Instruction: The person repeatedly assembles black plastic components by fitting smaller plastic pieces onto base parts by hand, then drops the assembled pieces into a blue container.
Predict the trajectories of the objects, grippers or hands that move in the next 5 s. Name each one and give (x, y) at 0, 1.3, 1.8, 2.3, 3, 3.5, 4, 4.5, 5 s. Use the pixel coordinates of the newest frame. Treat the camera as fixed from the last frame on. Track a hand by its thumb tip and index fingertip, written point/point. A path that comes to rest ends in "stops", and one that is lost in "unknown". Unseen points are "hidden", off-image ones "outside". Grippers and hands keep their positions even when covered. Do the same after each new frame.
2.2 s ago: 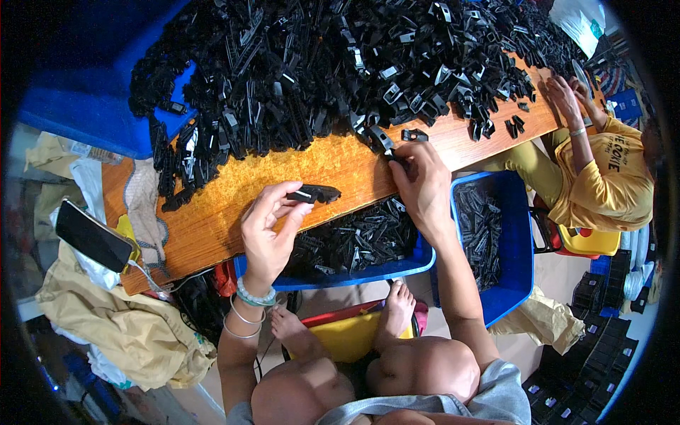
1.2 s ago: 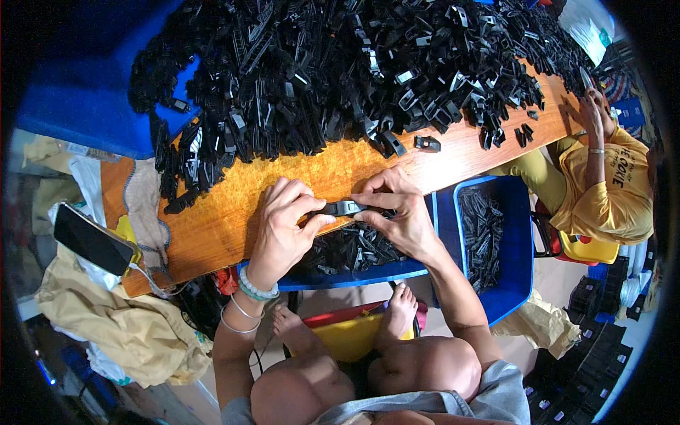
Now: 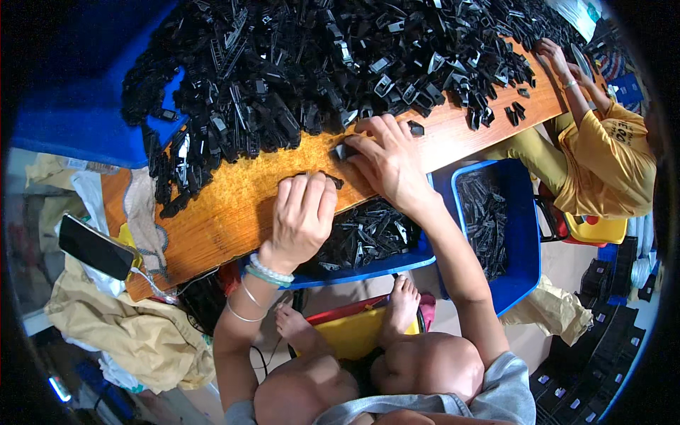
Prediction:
long black plastic base: (327, 180) (298, 194) hidden hidden hidden hidden hidden hidden hidden
small black plastic cap: (343, 152) (313, 192) hidden hidden hidden hidden hidden hidden hidden
small black plastic cap: (376, 129) (376, 129) (346, 142) (387, 136) (338, 182) hidden hidden hidden hidden
small black plastic cap: (415, 129) (415, 129) (415, 129) (415, 129) (415, 129) (415, 129) (394, 140) (356, 179) hidden
left hand: (327, 186)/(328, 171) (300, 208)/(296, 189) (295, 165)/(301, 140) (317, 184)/(313, 159) (307, 189)/(305, 176) (286, 134)/(296, 113) (322, 199)/(328, 185) (318, 194)/(315, 179) (329, 161)/(321, 136)
right hand: (355, 159)/(350, 140) (320, 202)/(319, 181) (357, 158)/(355, 139) (381, 145)/(377, 127) (339, 196)/(338, 173) (401, 194)/(398, 177) (395, 143)/(396, 122) (363, 189)/(358, 170) (380, 198)/(373, 177)

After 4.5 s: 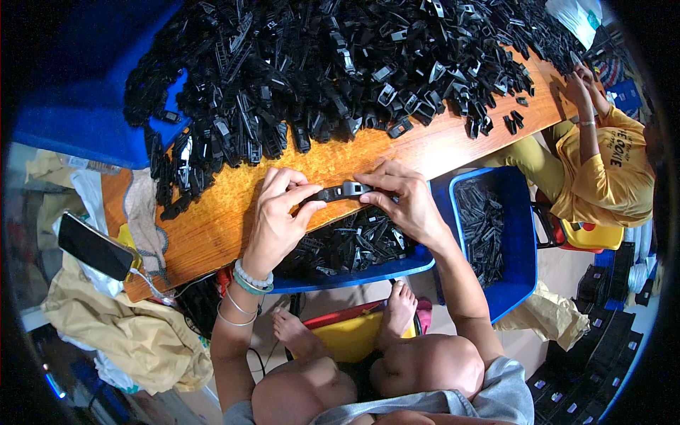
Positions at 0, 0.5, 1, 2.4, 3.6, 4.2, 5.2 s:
small black plastic cap: (399, 127) (399, 127) (396, 147) hidden hidden hidden hidden
small black plastic cap: hidden hidden hidden hidden (358, 191) (344, 192) hidden
left hand: (317, 204)/(314, 188) (329, 171)/(321, 146) (296, 158)/(292, 146) (304, 150)/(318, 127) (325, 198)/(323, 180) (328, 195)/(325, 172) (360, 179)/(354, 162)
right hand: (361, 199)/(357, 180) (379, 208)/(372, 187) (389, 155)/(393, 140) (375, 159)/(376, 149) (364, 206)/(365, 188) (355, 203)/(352, 182) (384, 180)/(378, 155)

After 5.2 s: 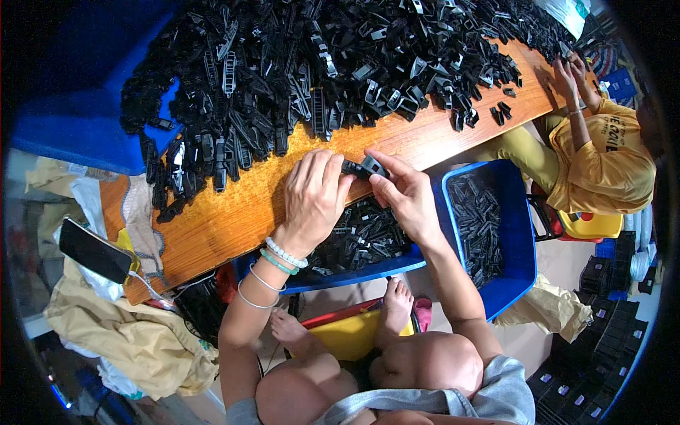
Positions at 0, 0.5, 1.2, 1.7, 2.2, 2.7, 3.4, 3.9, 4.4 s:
small black plastic cap: (373, 167) (351, 169) hidden hidden hidden hidden hidden hidden hidden
long black plastic base: (318, 112) (318, 112) (316, 107) (297, 176) (311, 192) hidden hidden hidden hidden
small black plastic cap: hidden hidden hidden (349, 138) (341, 184) hidden hidden hidden hidden
small black plastic cap: hidden hidden hidden hidden hidden hidden (343, 172) (347, 186) hidden
left hand: (347, 177)/(340, 160) (329, 175)/(332, 162) (309, 142)/(318, 123) (293, 193)/(289, 175) (295, 205)/(294, 188) (307, 203)/(306, 181) (315, 193)/(312, 181) (316, 197)/(316, 183) (304, 136)/(317, 116)
right hand: (371, 177)/(364, 153) (356, 181)/(360, 165) (339, 133)/(325, 114) (354, 148)/(349, 125) (352, 190)/(347, 172) (355, 203)/(351, 192) (337, 189)/(335, 165) (354, 197)/(350, 176) (363, 152)/(371, 136)

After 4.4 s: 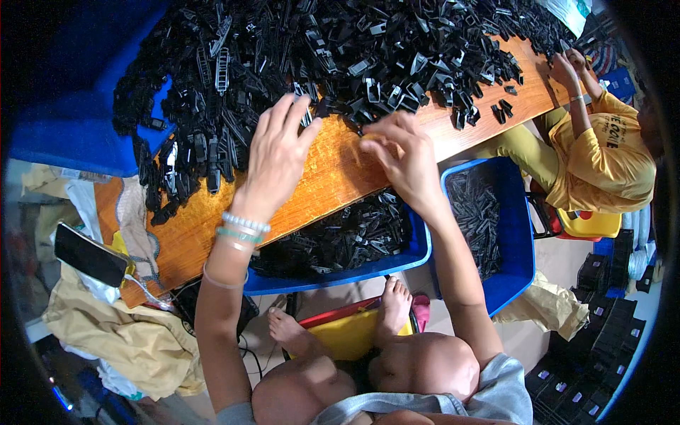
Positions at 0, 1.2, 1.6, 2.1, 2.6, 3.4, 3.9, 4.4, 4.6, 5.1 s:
long black plastic base: (303, 102) (312, 191) (309, 193) hidden hidden hidden hidden hidden hidden hidden
small black plastic cap: hidden (345, 191) (328, 194) hidden hidden hidden hidden hidden hidden hidden
small black plastic cap: hidden hidden hidden hidden (345, 170) (335, 184) hidden hidden hidden hidden
long black plastic base: hidden hidden hidden hidden hidden hidden hidden (314, 151) (332, 171) (334, 173)
small black plastic cap: hidden hidden hidden hidden (336, 122) (336, 122) (336, 122) (344, 134) (362, 154) (353, 179)
left hand: (299, 135)/(312, 114) (311, 207)/(308, 183) (316, 210)/(313, 187) (294, 122)/(289, 113) (281, 191)/(277, 181) (294, 202)/(292, 188) (292, 168)/(282, 153) (297, 168)/(307, 146) (325, 185)/(325, 163) (328, 181)/(327, 164)
right hand: (359, 150)/(367, 134) (349, 202)/(346, 183) (340, 205)/(337, 187) (317, 120)/(326, 109) (342, 181)/(345, 156) (342, 194)/(340, 176) (351, 201)/(350, 183) (345, 140)/(341, 119) (370, 148)/(352, 133) (356, 193)/(364, 175)

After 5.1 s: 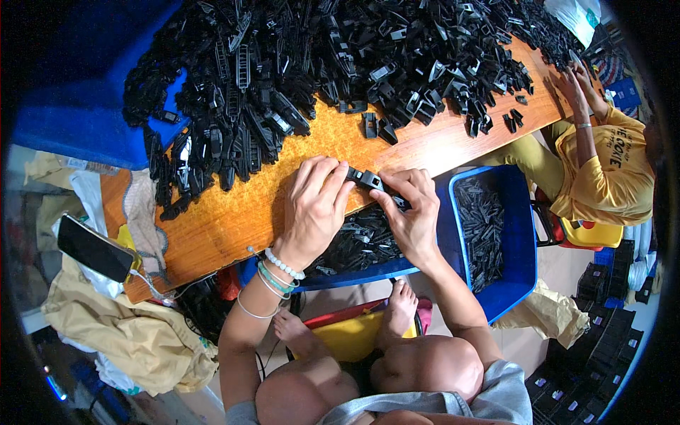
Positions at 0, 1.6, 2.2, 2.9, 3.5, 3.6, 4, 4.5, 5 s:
small black plastic cap: (387, 132) (359, 184) hidden hidden hidden hidden hidden hidden hidden
small black plastic cap: (370, 125) (370, 125) (370, 125) (360, 164) (348, 182) (339, 184) hidden hidden hidden
long black plastic base: hidden hidden hidden hidden hidden hidden hidden (285, 169) (309, 161)
small black plastic cap: hidden hidden hidden (352, 106) (352, 106) (352, 106) (352, 106) (374, 128) (375, 147)
left hand: (346, 182)/(345, 165) (317, 199)/(317, 186) (296, 138)/(295, 122) (321, 190)/(315, 172) (318, 189)/(314, 174) (323, 193)/(320, 177) (264, 152)/(272, 130) (266, 187)/(274, 176) (302, 182)/(291, 165)
right hand: (372, 195)/(380, 177) (360, 196)/(360, 174) (375, 172)/(379, 161) (366, 159)/(351, 152) (357, 192)/(355, 173) (351, 194)/(348, 176) (382, 159)/(379, 149) (376, 131)/(377, 120) (376, 150)/(365, 131)

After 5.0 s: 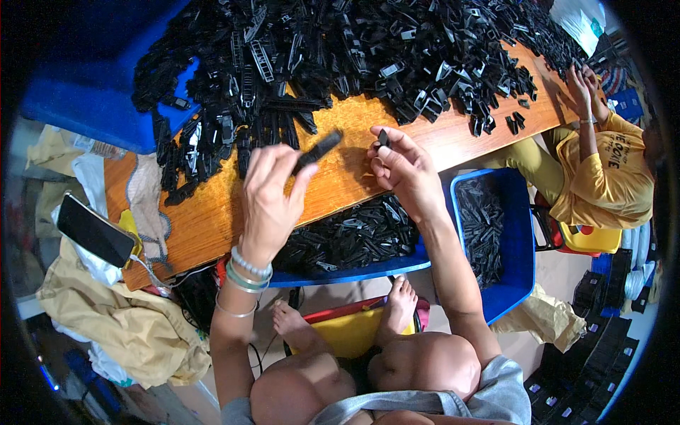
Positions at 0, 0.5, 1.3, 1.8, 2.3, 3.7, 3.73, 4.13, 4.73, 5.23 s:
long black plastic base: (317, 152) (330, 187) hidden hidden hidden hidden hidden hidden hidden hidden
small black plastic cap: (382, 140) (356, 184) hidden hidden hidden hidden hidden hidden hidden hidden
small black plastic cap: hidden hidden hidden hidden hidden (379, 139) (379, 139) (375, 154) (351, 180) hidden
left hand: (308, 172)/(299, 155) (316, 194)/(315, 176) (294, 115)/(298, 92) (319, 194)/(317, 177) (313, 191)/(311, 175) (289, 152)/(303, 133) (294, 153)/(309, 134) (341, 179)/(343, 148) (329, 184)/(330, 169) (319, 138)/(310, 125)
right hand: (383, 144)/(373, 126) (362, 195)/(360, 170) (408, 142)/(415, 122) (382, 124)/(391, 94) (379, 147)/(379, 135) (376, 152)/(382, 141) (377, 146)/(383, 135) (372, 164)/(378, 145) (362, 190)/(359, 168) (409, 136)/(424, 127)

